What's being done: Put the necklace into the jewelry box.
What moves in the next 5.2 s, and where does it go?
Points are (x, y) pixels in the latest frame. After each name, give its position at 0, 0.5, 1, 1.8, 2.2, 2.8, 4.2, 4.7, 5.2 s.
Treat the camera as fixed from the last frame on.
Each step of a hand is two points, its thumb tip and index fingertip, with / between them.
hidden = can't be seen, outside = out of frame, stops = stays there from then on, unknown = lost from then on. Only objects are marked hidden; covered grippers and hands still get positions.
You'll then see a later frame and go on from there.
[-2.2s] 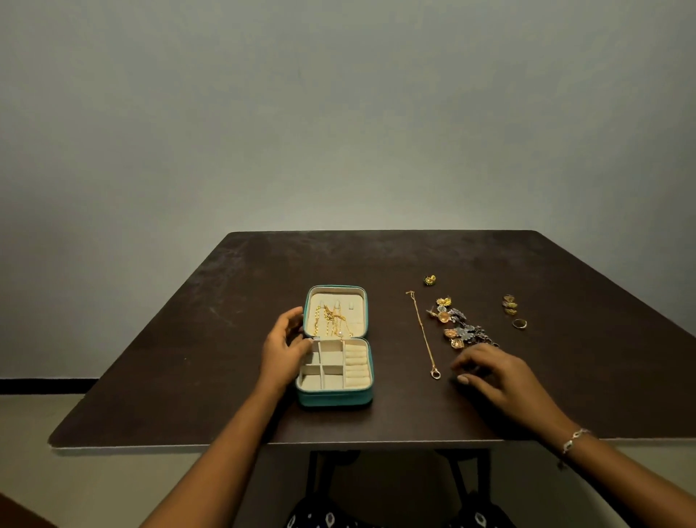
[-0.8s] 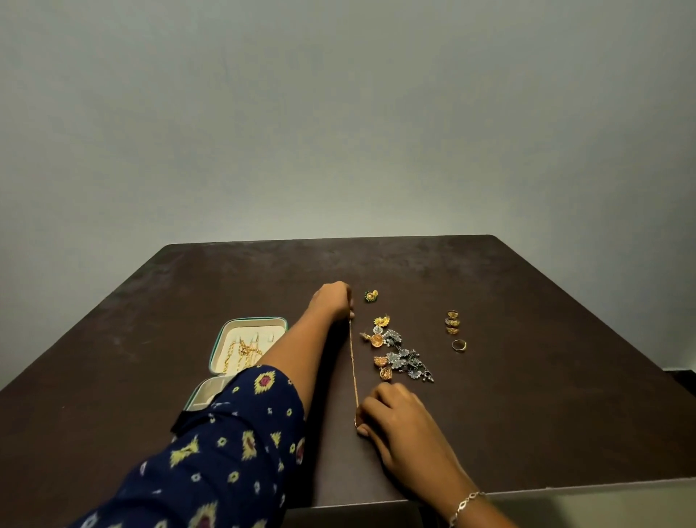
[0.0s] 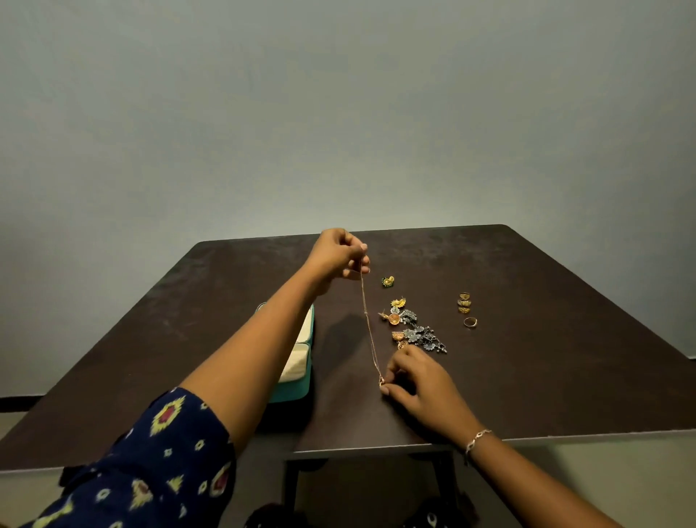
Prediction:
thin gold necklace with ring pendant: (370, 330) (365, 312) (378, 335) (348, 338) (353, 379) (315, 374) (345, 377) (324, 383) (325, 389)
left hand: (360, 245)/(360, 248) (378, 222)/(376, 226) (377, 222)/(374, 228) (321, 269)/(322, 268) (327, 309)/(333, 308) (266, 307)/(270, 301) (331, 344)/(341, 340) (329, 356)/(338, 334) (337, 348)/(352, 330)
right hand: (380, 385)/(388, 383) (396, 376)/(385, 351) (395, 370)/(375, 373) (406, 354)/(399, 359) (387, 369)/(377, 371) (374, 406)/(356, 401) (352, 410)/(335, 343) (367, 398)/(350, 377) (355, 396)/(348, 372)

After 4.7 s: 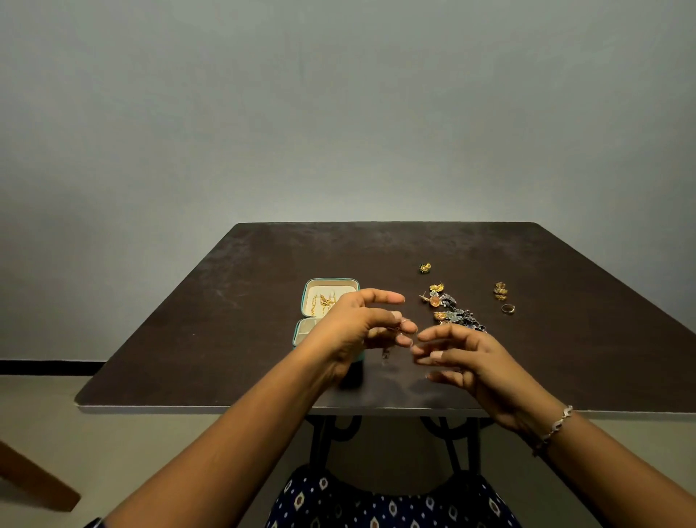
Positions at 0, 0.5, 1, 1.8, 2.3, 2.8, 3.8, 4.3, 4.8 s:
thin gold necklace with ring pendant: (394, 343) (402, 345) (416, 332) (466, 315) (422, 297) (385, 291) (365, 309) stops
teal jewelry box: (323, 318) (323, 318) (323, 318) (332, 325) (336, 329) (341, 328) stops
left hand: (399, 319)/(407, 301) (411, 311)/(423, 296) (403, 317)/(414, 311) (310, 305)/(298, 300) (316, 311)/(305, 295) (314, 310)/(309, 289) (316, 316)/(311, 288) stops
right hand: (429, 360)/(415, 341) (439, 346)/(415, 335) (460, 326)/(442, 326) (437, 280)/(438, 291) (400, 254)/(397, 260) (360, 231)/(368, 240) (342, 267)/(344, 270) (361, 293)/(357, 277) (352, 266)/(351, 253)

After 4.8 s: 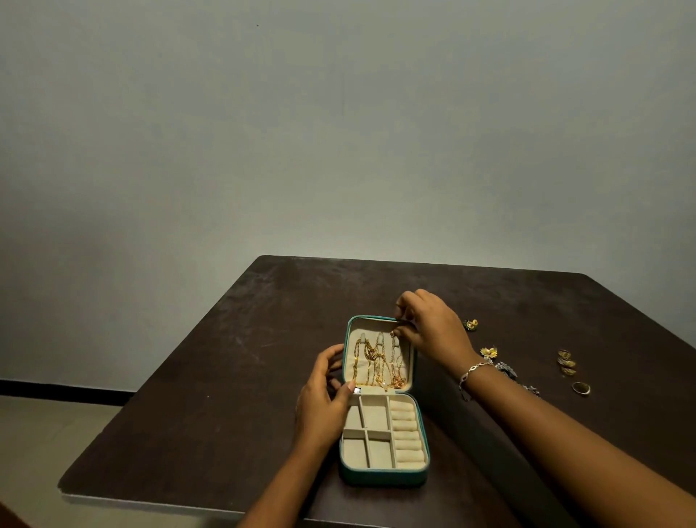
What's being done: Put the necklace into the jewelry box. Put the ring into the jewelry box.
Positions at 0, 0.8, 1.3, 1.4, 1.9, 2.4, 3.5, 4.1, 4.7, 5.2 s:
thin gold necklace with ring pendant: (397, 361) (427, 374) stops
teal jewelry box: (382, 401) (382, 401) (380, 398) (381, 399) (382, 401) (400, 402) (421, 397) stops
gold ring: (581, 388) (581, 388) (581, 388) (581, 388) (581, 388) (581, 388) (584, 390) (567, 407) (562, 409) (431, 406)
left hand: (353, 384)/(348, 347) (353, 386)/(348, 347) (352, 386)/(346, 350) (352, 385)/(347, 349) (342, 377)/(346, 353) (361, 373)/(364, 371) (438, 429)/(405, 371) (442, 431)/(416, 381) (431, 434)/(427, 404) (443, 433)/(422, 416)
right hand: (395, 325)/(396, 310) (413, 329)/(406, 311) (392, 400)/(383, 385) (390, 399)/(383, 386) (397, 463)/(401, 378) (418, 475)/(417, 387) (580, 383)/(581, 387) (571, 389)/(565, 383) (557, 405)/(557, 404) (434, 403)/(438, 405)

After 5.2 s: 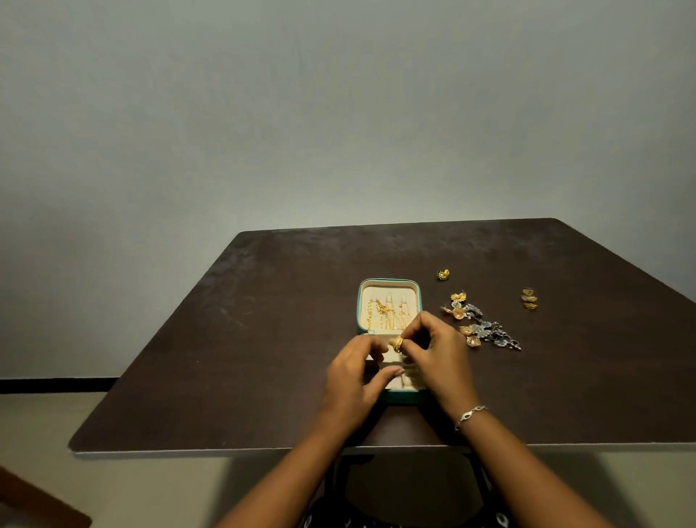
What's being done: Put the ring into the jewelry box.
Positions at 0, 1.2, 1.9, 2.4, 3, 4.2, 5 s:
gold ring: (531, 306) (531, 306) (531, 306) (531, 306) (531, 306) (496, 304) (394, 361)
left hand: (406, 364)/(390, 353) (392, 358)/(388, 348) (391, 358)/(390, 343) (389, 359)/(390, 344) (388, 361)/(389, 347) (384, 362)/(389, 355) (389, 359)/(384, 361)
right hand: (402, 343)/(404, 343) (410, 338)/(405, 331) (410, 342)/(409, 335) (435, 337)/(409, 337) (480, 319)/(475, 317) (494, 305)/(492, 305) (396, 357)/(391, 356)

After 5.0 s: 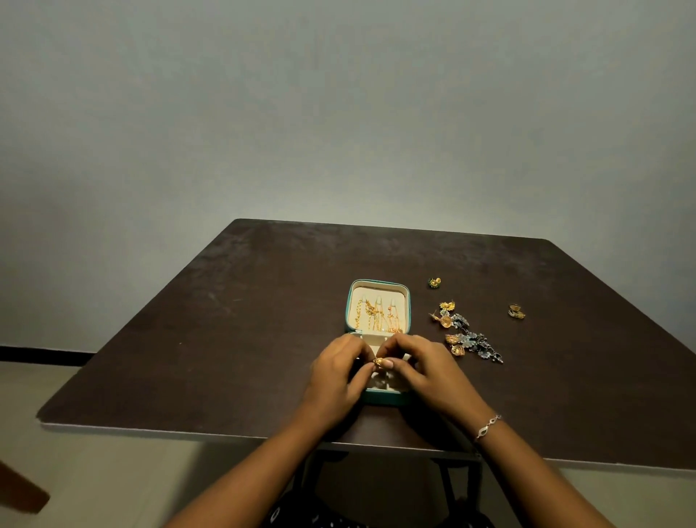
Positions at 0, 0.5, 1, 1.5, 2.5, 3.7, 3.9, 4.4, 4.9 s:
gold ring: (380, 363) (399, 349) (395, 352) (398, 353) (397, 355) (396, 352) stops
left hand: (375, 360)/(369, 361) (379, 362)/(376, 350) stops
right hand: (382, 359)/(377, 357) (402, 346)/(399, 341) (395, 351)/(393, 344) (401, 335)/(392, 332) (394, 342)/(388, 338) (394, 351)/(397, 353) (396, 355)/(396, 354) (423, 354)/(403, 353) (422, 367)/(400, 340)

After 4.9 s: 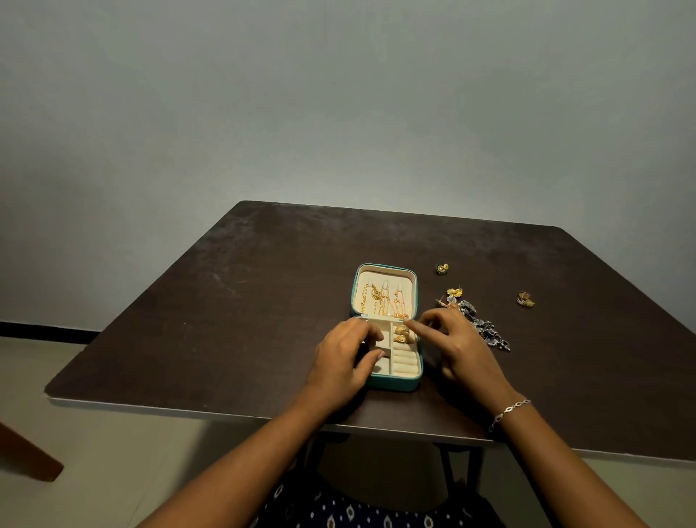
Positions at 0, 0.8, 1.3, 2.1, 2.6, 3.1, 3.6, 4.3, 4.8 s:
gold ring: (526, 303) (526, 303) (526, 303) (526, 303) (521, 301) (528, 302) (519, 345) stops
left hand: (383, 348)/(381, 339) (378, 347)/(379, 340) (377, 335)/(377, 331) (524, 336)/(518, 327) (524, 336)/(519, 328) (517, 334)/(516, 319) (506, 334)/(506, 336) (512, 345)/(503, 350) (516, 358)/(517, 346)
right hand: (427, 352)/(406, 325) (451, 357)/(418, 311) (475, 364)/(449, 328) (535, 324)/(534, 298) (531, 304)/(526, 298) (532, 310)/(529, 309) (527, 346)/(523, 347) (526, 359)/(524, 354) (522, 353)/(521, 348)

